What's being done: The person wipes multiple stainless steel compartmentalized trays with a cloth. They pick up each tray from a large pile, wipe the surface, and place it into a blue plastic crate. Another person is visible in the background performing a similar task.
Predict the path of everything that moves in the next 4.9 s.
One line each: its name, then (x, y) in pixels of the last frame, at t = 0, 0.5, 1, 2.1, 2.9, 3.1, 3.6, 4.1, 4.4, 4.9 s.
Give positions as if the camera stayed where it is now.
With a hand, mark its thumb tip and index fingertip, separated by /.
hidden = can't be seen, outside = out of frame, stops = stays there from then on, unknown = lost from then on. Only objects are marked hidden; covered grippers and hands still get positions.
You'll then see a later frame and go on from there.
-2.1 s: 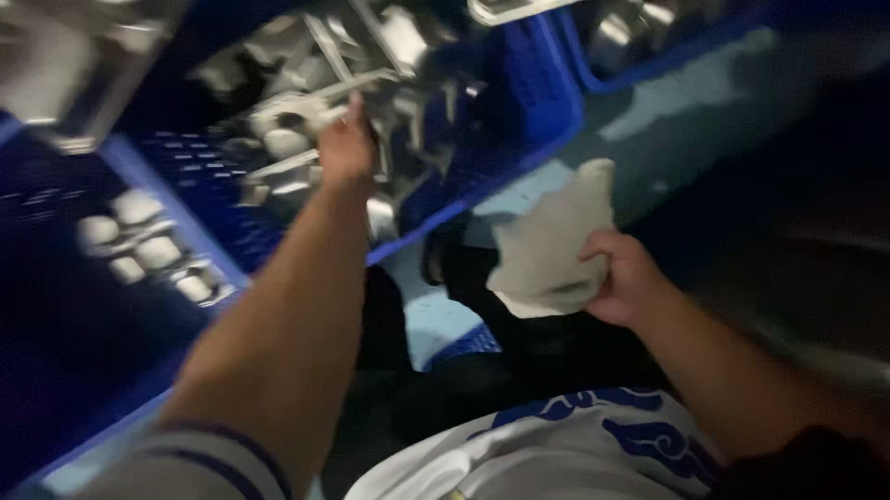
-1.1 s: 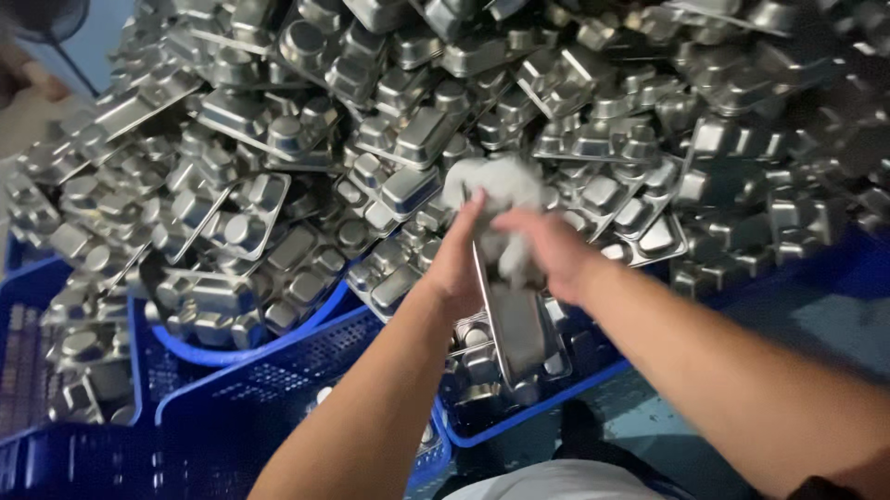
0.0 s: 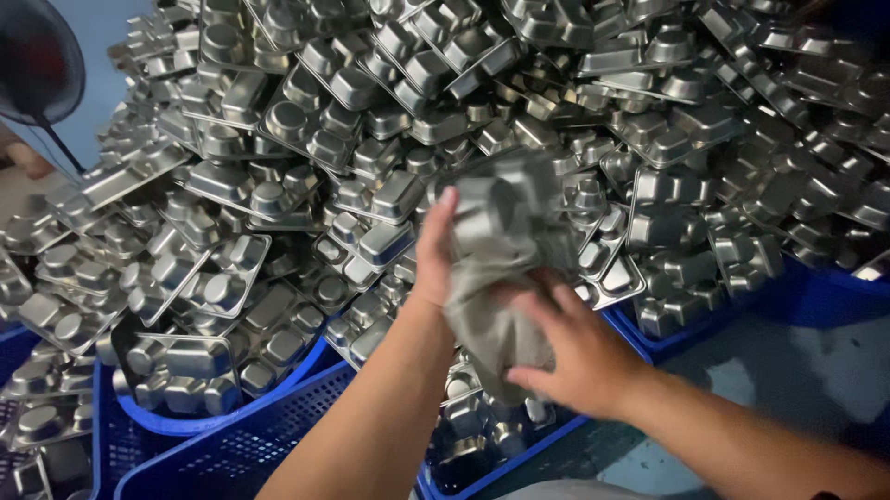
grey-white wiping cloth: (494, 312) (562, 246) (635, 210) (703, 218) (725, 187) (732, 178) (748, 155) (713, 88) (641, 145) (613, 215)
steel compartment tray: (503, 250) (551, 234) (593, 233) (675, 247) (776, 131) (723, 168) (625, 189) (686, 194) (700, 208) (700, 211)
left hand: (447, 190)/(489, 191) (446, 186)/(502, 178) (464, 222)/(522, 200) (551, 237)/(577, 202) (697, 316)/(749, 194) (667, 314)/(662, 212) (533, 232)/(549, 208) (554, 232)/(558, 199) (574, 231)/(589, 206) (583, 194)/(588, 191)
right hand: (508, 373)/(506, 286) (561, 304)/(562, 234) (611, 235)/(641, 188) (673, 191)/(658, 197) (757, 128)/(671, 154) (695, 192)/(663, 204) (669, 191)/(668, 211) (677, 125)/(683, 137) (609, 171)/(620, 169) (610, 218)/(585, 226)

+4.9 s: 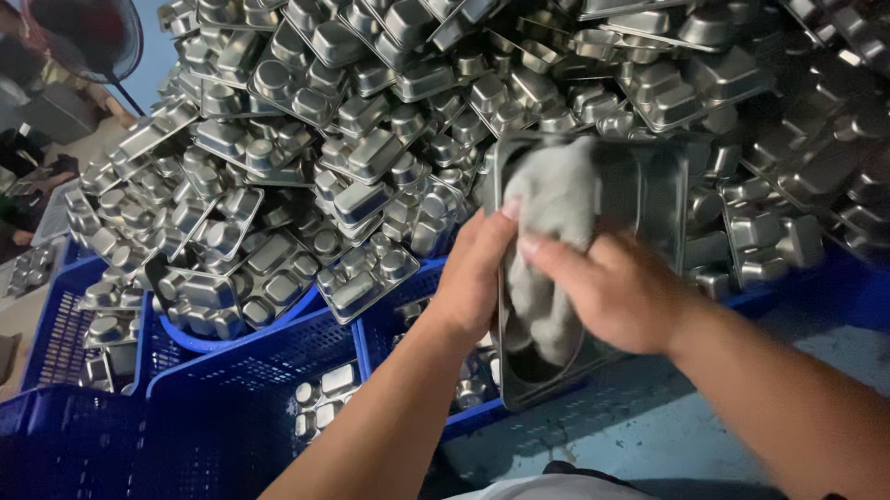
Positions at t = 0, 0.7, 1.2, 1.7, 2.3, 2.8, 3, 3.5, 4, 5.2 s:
grey-white wiping cloth: (551, 236) (501, 240) (400, 227) (322, 340) (47, 402) (190, 451) (179, 450) (136, 466) (301, 355) (496, 331)
steel compartment tray: (591, 264) (414, 169) (255, 293) (168, 418) outside outside outside hidden hidden hidden
left hand: (515, 208)/(544, 200) (338, 231)/(379, 196) (147, 369)/(197, 321) outside/(165, 476) outside outside outside (112, 487)/(107, 492) (260, 354)/(282, 342) (396, 332)/(419, 326)
right hand: (541, 240)/(523, 242) (517, 173)/(496, 178) (393, 176)/(384, 180) (289, 317)/(298, 316) (10, 399)/(25, 401) (157, 448)/(171, 446) (149, 443)/(163, 441) (109, 460)/(117, 464) (322, 335)/(317, 332) (557, 271)/(543, 279)

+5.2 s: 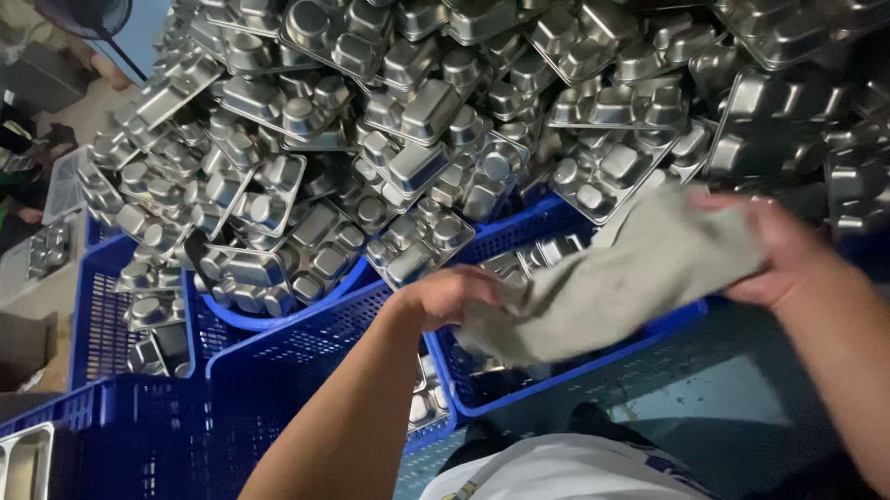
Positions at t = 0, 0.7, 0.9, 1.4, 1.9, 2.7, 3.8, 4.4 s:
grey-white wiping cloth: (619, 278) (545, 299) (563, 318) (561, 315) (626, 312) (592, 320) (664, 165) (641, 137)
steel compartment tray: (608, 169) (608, 169) (608, 169) (608, 169) (608, 169) (508, 249) (506, 242) (562, 190)
left hand: (502, 291)/(516, 281) (531, 270)/(539, 256) (514, 297)/(512, 291) (556, 326)/(545, 324) (555, 310)/(542, 306) (522, 261)/(497, 253) (423, 124)/(467, 152) (480, 41)/(540, 78)
right hand: (695, 201)/(666, 212) (611, 264)/(592, 269) (605, 283)/(605, 281) (590, 285)/(602, 304) (627, 310)/(620, 309) (605, 323)/(602, 325) (658, 166)/(650, 165) (652, 88)/(633, 95)

